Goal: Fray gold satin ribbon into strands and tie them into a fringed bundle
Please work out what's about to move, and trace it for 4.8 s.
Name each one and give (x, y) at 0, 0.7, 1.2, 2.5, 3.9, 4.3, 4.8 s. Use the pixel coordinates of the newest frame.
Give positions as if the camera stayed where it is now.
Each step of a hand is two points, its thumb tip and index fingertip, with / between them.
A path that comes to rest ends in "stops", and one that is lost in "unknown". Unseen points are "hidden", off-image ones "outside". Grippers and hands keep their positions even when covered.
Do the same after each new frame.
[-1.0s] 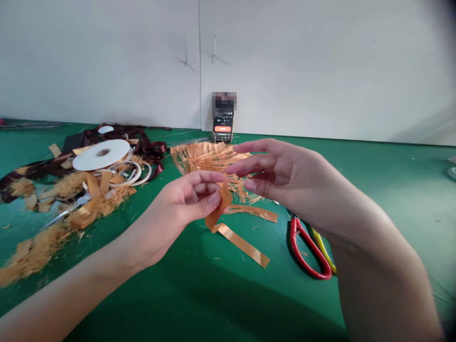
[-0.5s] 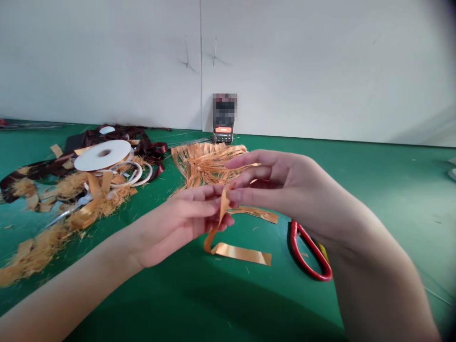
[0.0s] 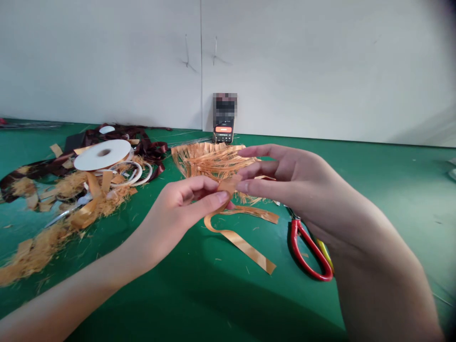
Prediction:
gold satin ribbon strip: (212, 228) (210, 235) (208, 238) (204, 233) (199, 229) (198, 238) (197, 237)
left hand: (228, 195)/(231, 204) (230, 197)/(228, 208) (231, 199)/(226, 211) (218, 188)/(218, 194) (192, 195)/(196, 197) (197, 205)/(200, 208) (193, 204)/(202, 208)
right hand: (237, 183)/(238, 157) (233, 193)/(236, 156) (244, 174)/(250, 146) (296, 149)/(333, 136) (267, 192)/(255, 221) (241, 211)/(237, 196) (282, 189)/(283, 215)

